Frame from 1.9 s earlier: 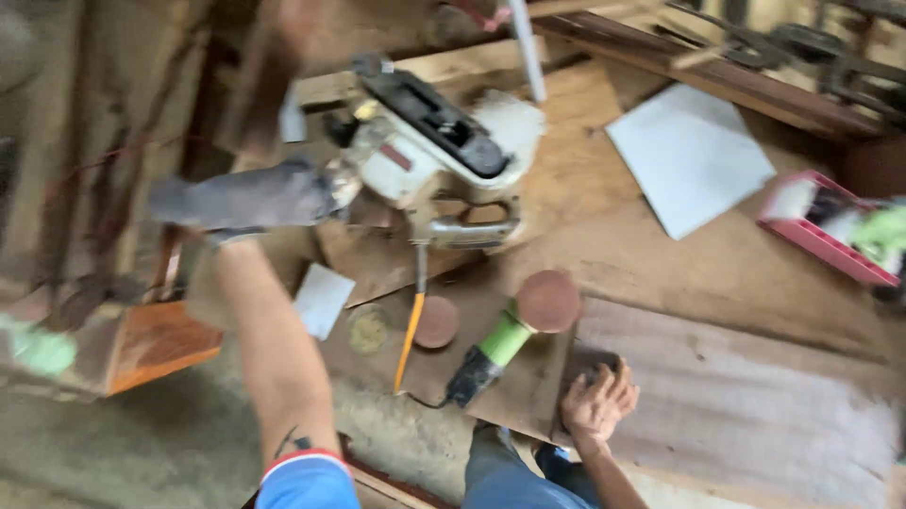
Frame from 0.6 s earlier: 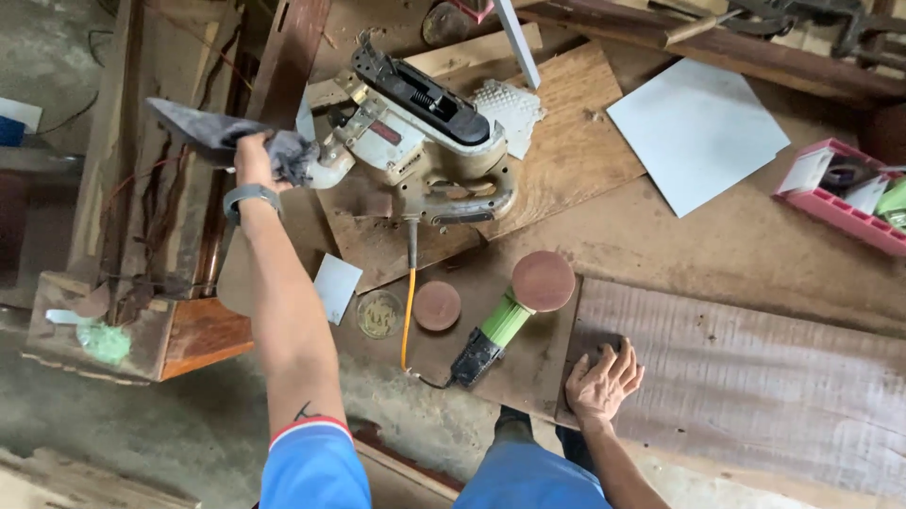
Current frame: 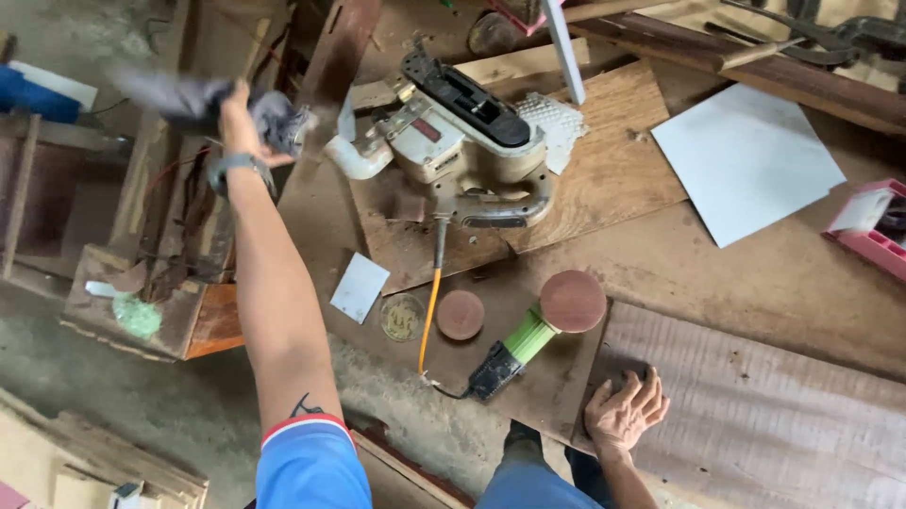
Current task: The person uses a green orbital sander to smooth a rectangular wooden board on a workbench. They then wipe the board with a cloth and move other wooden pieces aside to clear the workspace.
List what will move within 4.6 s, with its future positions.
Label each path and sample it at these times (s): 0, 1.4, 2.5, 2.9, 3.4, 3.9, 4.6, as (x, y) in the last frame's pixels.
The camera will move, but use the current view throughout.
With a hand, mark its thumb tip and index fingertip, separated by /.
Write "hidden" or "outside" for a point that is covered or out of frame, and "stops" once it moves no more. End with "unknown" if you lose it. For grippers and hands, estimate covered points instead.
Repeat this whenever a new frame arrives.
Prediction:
gray cloth dust bag: (219, 106) (318, 405) (391, 453) (385, 466) (367, 456) (371, 468) (380, 470)
beige belt sander with orange cord: (456, 144) (467, 116) (546, 124) (541, 108) (560, 104) (530, 137) (501, 163)
left hand: (242, 82)/(256, 110) (290, 394)/(316, 381) (372, 435)/(393, 434) (359, 445)/(382, 438) (347, 444)/(367, 441) (353, 453)/(373, 449) (369, 458)/(384, 458)
right hand: (605, 385)/(628, 375) (503, 181)/(491, 158) (615, 114)/(621, 130) (591, 80)/(593, 81) (628, 108)/(641, 111) (561, 174)/(566, 169) (514, 213)/(505, 226)

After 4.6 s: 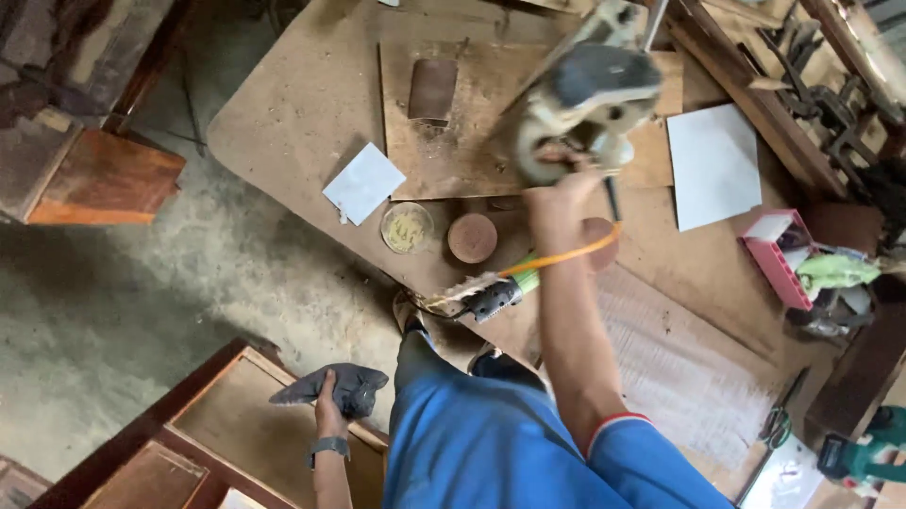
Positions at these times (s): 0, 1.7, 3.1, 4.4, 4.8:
gray cloth dust bag: (337, 387) (314, 415) (821, 421) (844, 419) (866, 435)
beige belt sander with orange cord: (587, 102) (488, 49) (761, 310) stops
left hand: (330, 375)/(337, 376) (299, 402)/(312, 397) (626, 389)/(608, 362) (616, 385)/(604, 369) (614, 386)/(604, 369)
right hand: (583, 156)/(574, 166) (454, 93)/(469, 69) (849, 439)/(847, 430) (892, 438)/(902, 439) (898, 434)/outside

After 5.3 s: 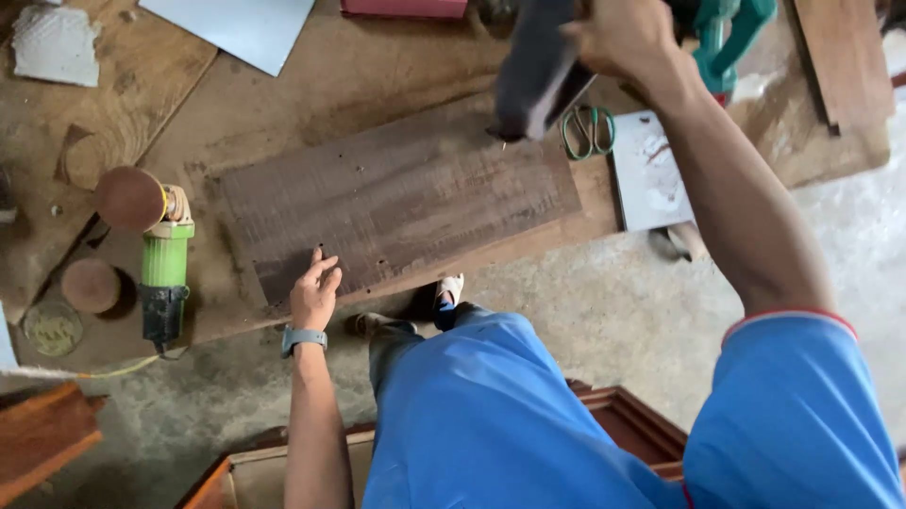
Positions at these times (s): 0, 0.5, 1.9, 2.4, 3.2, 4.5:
gray cloth dust bag: (541, 68) (549, 43) (564, 53) (536, 29) (332, 4) (198, 46)
left hand: (338, 270)/(337, 260) (344, 271)/(340, 261) (346, 269)/(340, 260) (347, 273)/(342, 263) (225, 334)/(233, 336) (215, 370)/(222, 374)
right hand: (563, 31)/(585, 8) (532, 77)/(558, 31) (546, 103)/(556, 97) (526, 59)/(544, 73) (361, 12)/(350, 21) (485, 113)/(522, 102)

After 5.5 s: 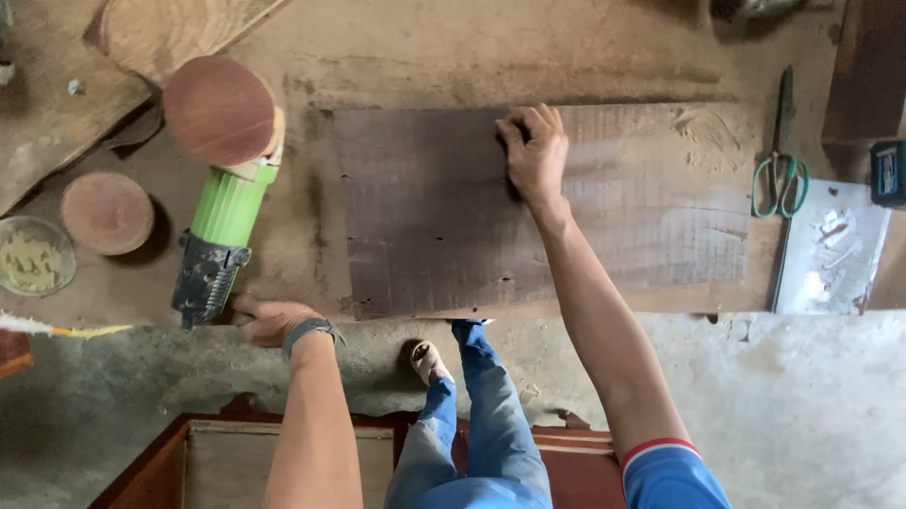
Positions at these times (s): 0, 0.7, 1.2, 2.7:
right hand: (496, 122)/(506, 126) (516, 138)/(514, 124) (484, 159)/(498, 124) (488, 154)/(525, 121)

